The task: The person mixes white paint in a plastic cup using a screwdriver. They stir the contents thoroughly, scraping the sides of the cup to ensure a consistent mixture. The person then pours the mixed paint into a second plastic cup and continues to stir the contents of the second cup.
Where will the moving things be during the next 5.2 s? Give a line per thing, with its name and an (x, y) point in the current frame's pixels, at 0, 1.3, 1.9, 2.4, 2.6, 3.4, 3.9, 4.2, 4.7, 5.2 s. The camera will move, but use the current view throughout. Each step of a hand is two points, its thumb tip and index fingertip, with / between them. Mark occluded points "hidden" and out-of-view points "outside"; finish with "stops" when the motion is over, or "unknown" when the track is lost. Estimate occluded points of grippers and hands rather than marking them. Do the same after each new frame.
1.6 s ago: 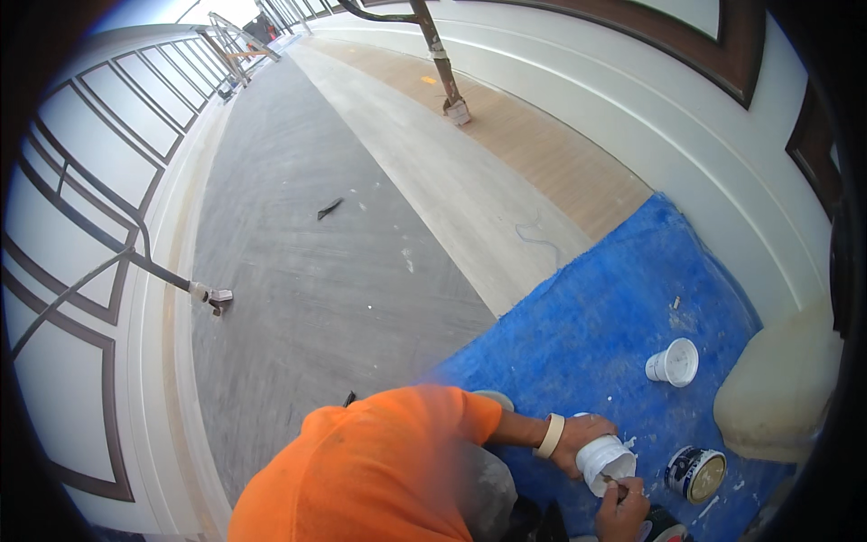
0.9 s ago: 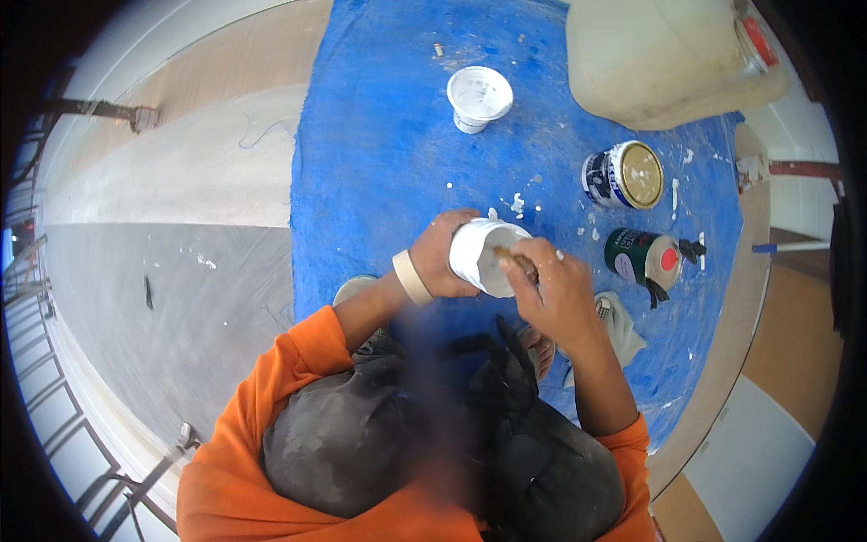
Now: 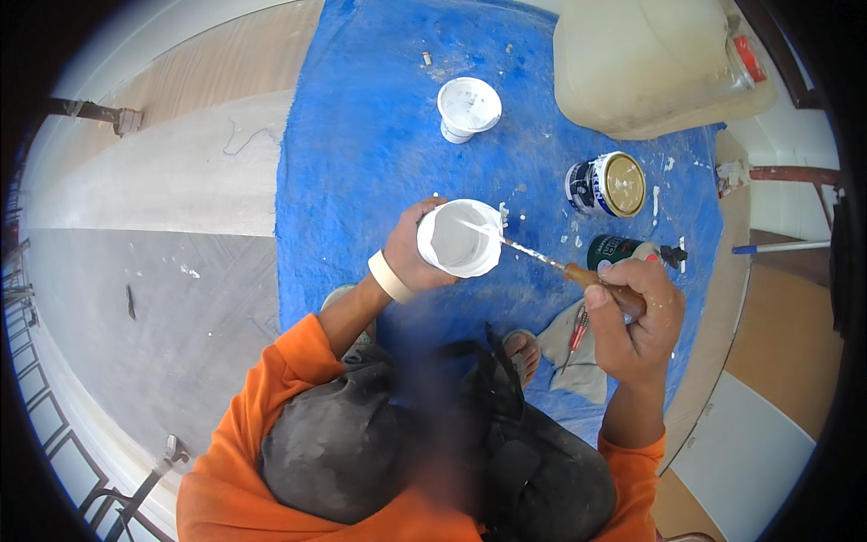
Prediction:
large white plastic cup: (459, 238) (461, 247) (461, 252) (448, 249) (439, 234) (425, 249) (418, 250) (419, 248) (414, 245) (422, 248)
long amber-handled screwdriver: (558, 266) (483, 281) (473, 305) (453, 309) (557, 253) (508, 122) (573, 128) (652, 199) (619, 203) (672, 163)
left hand: (467, 275)/(453, 210) (471, 280)/(448, 206) (469, 279)/(446, 211) (464, 287)/(439, 206) (463, 274)/(444, 203) (429, 259)/(430, 210) (439, 296)/(406, 208) (437, 291)/(403, 206) (433, 287)/(397, 204) (436, 269)/(417, 214)
right hand: (587, 293)/(602, 278) (546, 311)/(549, 303) (546, 327)/(555, 322) (526, 333)/(540, 326) (682, 283)/(699, 269) (515, 121)/(539, 104) (612, 148)/(609, 143) (658, 251)/(661, 238) (599, 230)/(594, 231) (638, 177)/(641, 187)

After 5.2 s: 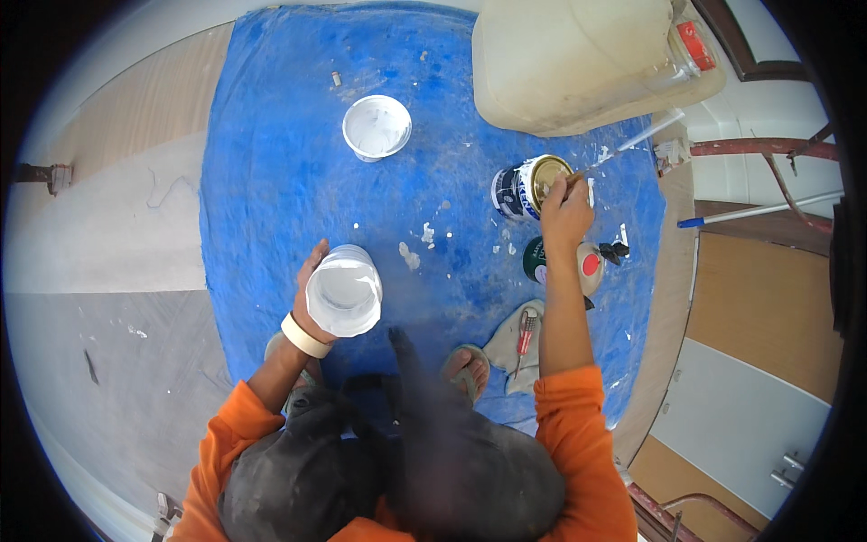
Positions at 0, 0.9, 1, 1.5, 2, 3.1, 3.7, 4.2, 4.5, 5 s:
large white plastic cup: (344, 291) (334, 289) (332, 289) (327, 284) (327, 284) (327, 284) (327, 284) (327, 284) (327, 284) (344, 280)
long amber-handled screwdriver: (603, 159) (565, 220) (565, 225) stops
grey cloth rag: (518, 347) (518, 347) (518, 347) (543, 346) (553, 353) (569, 365) (566, 360) (549, 358) (524, 381) hidden
small red-handled screwdriver: (524, 339) (524, 339) (524, 339) (524, 339) (522, 321) (498, 363) (498, 363) (498, 363) (498, 363) hidden
left hand: (363, 308)/(340, 247) (365, 324)/(317, 243) (364, 323)/(315, 242) (331, 387)/(321, 370) (534, 347)/(539, 336) (548, 360)/(541, 360) (552, 377)/(541, 372) (547, 367)/(539, 363) (468, 335)/(453, 333) (341, 294)/(325, 260)
right hand: (566, 177)/(571, 186) (571, 275)/(584, 269) (572, 275)/(586, 268) (552, 356)/(566, 345) (513, 387)/(517, 382) (519, 405)/(526, 401) (535, 412)/(534, 409) (542, 408)/(545, 400) (495, 324)/(501, 299) (343, 310)/(338, 246)

